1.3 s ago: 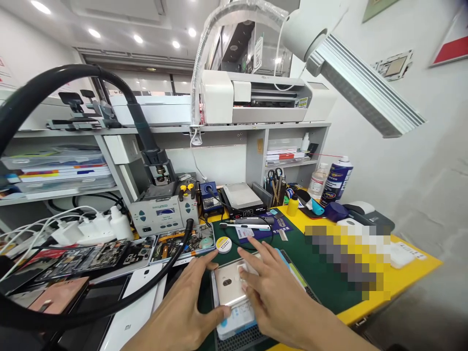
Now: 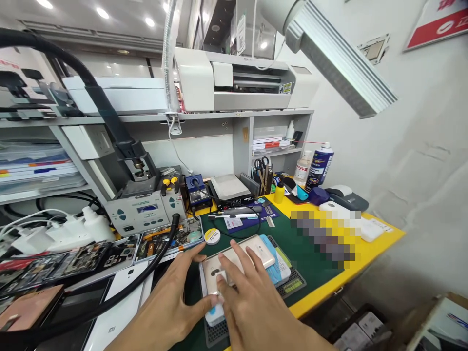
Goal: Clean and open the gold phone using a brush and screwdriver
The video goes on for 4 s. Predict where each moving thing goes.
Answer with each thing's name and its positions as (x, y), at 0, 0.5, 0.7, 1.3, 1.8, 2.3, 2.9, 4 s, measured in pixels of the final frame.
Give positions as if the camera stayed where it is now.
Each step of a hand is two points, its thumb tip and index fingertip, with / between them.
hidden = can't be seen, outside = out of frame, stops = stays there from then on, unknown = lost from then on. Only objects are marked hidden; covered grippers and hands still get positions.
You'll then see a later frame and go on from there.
gold phone: (233, 265) (249, 259) (250, 255) (235, 265) (228, 266) (229, 268) (228, 270) (238, 262)
small white cleaning wipe: (220, 279) (211, 281) (215, 280) (263, 254) (231, 274) (244, 266) (242, 273) (293, 262)
right hand: (219, 309)/(215, 282) (210, 308)/(206, 287) (214, 312)/(210, 288) (274, 265)/(260, 254) (237, 292)/(225, 282) (250, 280)/(238, 270) (248, 281)/(236, 273) (299, 260)/(287, 269)

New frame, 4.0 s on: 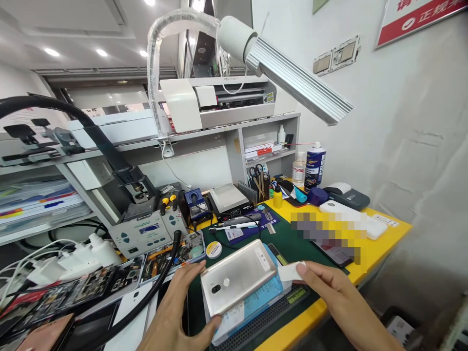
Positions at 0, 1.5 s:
small white cleaning wipe: (290, 272) (276, 272)
left hand: (209, 304)/(203, 263) (208, 312)/(210, 270)
right hand: (294, 269)/(285, 280) (291, 287)/(271, 275)

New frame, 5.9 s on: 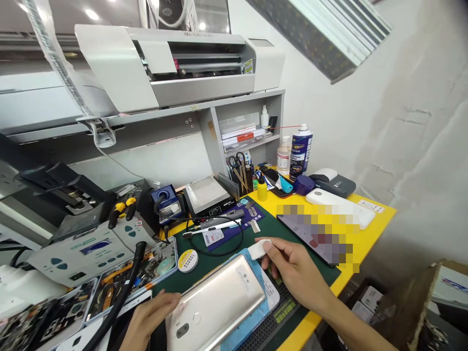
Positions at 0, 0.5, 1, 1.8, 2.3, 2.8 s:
small white cleaning wipe: (257, 250) (263, 244) (228, 244) (189, 256) stops
razor blade: (254, 226) (254, 226) hidden hidden hidden (255, 241)
right hand: (262, 241)/(253, 245) (267, 231)/(266, 248) (224, 241)/(230, 255) (215, 215)/(223, 219) (249, 218)/(250, 210) (249, 240)/(254, 241)

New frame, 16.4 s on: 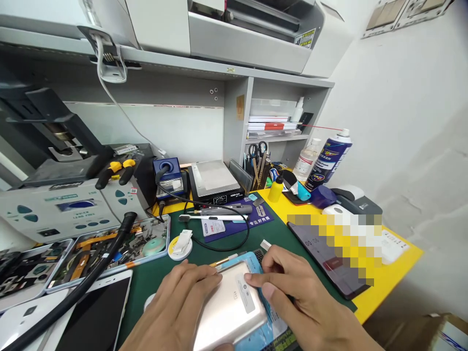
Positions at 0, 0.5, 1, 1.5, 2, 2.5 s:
gold phone: hidden (222, 312) (223, 312) (221, 315) (221, 319) (214, 324)
right hand: (269, 284)/(245, 283) (273, 311)/(251, 305) (286, 298)/(288, 312) (291, 294)/(276, 317) (293, 274)/(286, 284) (268, 247)/(271, 243)

